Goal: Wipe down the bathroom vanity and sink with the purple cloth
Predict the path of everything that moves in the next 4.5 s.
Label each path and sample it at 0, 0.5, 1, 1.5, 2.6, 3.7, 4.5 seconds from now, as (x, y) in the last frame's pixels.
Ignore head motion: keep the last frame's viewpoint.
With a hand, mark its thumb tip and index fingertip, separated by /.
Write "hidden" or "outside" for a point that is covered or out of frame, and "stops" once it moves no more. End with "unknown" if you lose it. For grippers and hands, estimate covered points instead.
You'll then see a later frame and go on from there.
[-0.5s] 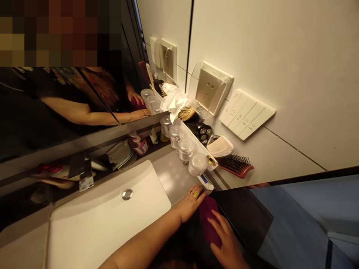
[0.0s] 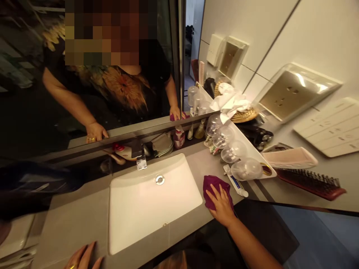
purple cloth: (217, 191) (193, 156) (212, 193) (144, 246) (187, 159) (135, 179) (132, 194)
right hand: (212, 207)/(205, 191) (186, 161)/(186, 151) (206, 206)/(207, 192) outside/(128, 260) (182, 164)/(185, 151) (129, 190)/(128, 175) (132, 211)/(126, 194)

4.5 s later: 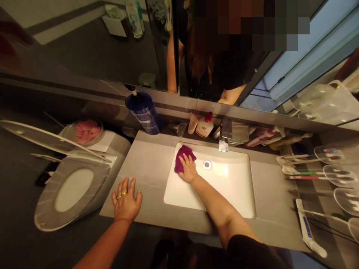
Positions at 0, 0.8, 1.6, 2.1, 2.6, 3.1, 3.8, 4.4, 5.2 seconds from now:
purple cloth: (184, 159) (213, 182) (194, 194) (180, 158) (188, 174) (206, 154) (185, 162) (233, 167) (180, 195)
right hand: (180, 173)/(180, 156) (212, 195)/(210, 180) (195, 190)/(191, 187) (176, 161)/(175, 153) (189, 180)/(183, 174) (208, 161)/(200, 159) (186, 166)/(178, 161) (234, 171)/(231, 164) (182, 195)/(179, 194)

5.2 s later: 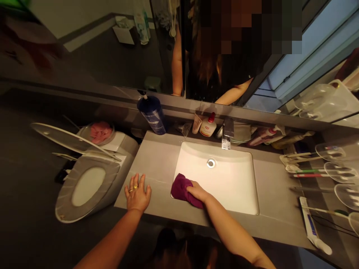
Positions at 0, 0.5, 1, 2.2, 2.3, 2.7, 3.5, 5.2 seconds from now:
purple cloth: (185, 190) (172, 185) (162, 194) (168, 155) (168, 155) (168, 155) (153, 143) (170, 148)
large blue pump bottle: (152, 114) (152, 114) (152, 114) (156, 118) (156, 119) (118, 137) (66, 178) (148, 114)
left hand: (147, 185)/(144, 175) (146, 186)/(144, 176) (131, 190)/(138, 179) unknown
right hand: (188, 190)/(185, 189) (171, 199)/(175, 176) (146, 213)/(148, 187) (159, 163)/(162, 149) (160, 163)/(162, 149) (161, 160)/(163, 147) (142, 155)/(139, 142) (159, 149)/(164, 138)

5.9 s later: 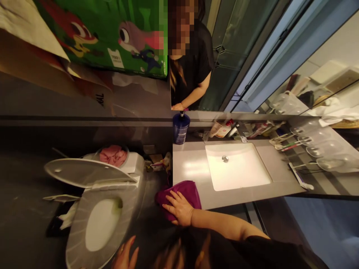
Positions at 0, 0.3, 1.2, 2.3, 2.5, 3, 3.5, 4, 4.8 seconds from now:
purple cloth: (181, 198) (180, 196) (281, 181) (280, 178) (270, 160) (271, 162) (273, 159) (284, 176) (280, 167)
white and blue toothpaste tube: (298, 177) (298, 177) (298, 177) (298, 177) (298, 177) (298, 177) (298, 177) (298, 177) (287, 165)
left hand: (135, 248)/(136, 240) (153, 248)/(156, 237) (216, 182)/(208, 174) (213, 181)/(205, 173) (211, 183)/(205, 174) (211, 182)/(205, 174) (212, 182)/(206, 174) stops
right hand: (170, 225)/(162, 205) (167, 221)/(160, 202) (276, 187)/(275, 178) (268, 180)/(270, 170) (259, 162)/(260, 153) (266, 166)/(263, 158) (267, 157)/(267, 151) (278, 175)/(277, 167) (276, 167)/(273, 160)

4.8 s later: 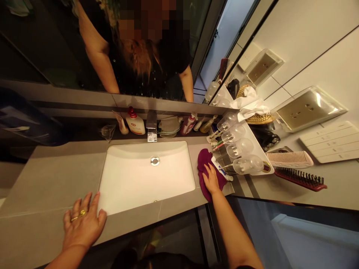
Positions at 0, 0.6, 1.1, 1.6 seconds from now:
purple cloth: (209, 173) (208, 171) (198, 191) (202, 168)
right hand: (205, 173)/(205, 165) (210, 162)/(211, 159) (196, 199)/(200, 188) (194, 162)/(197, 154)

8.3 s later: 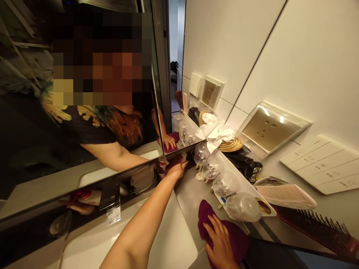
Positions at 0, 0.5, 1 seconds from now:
left hand: (187, 160)/(186, 160) (187, 159)/(186, 156) (183, 156)/(182, 149)

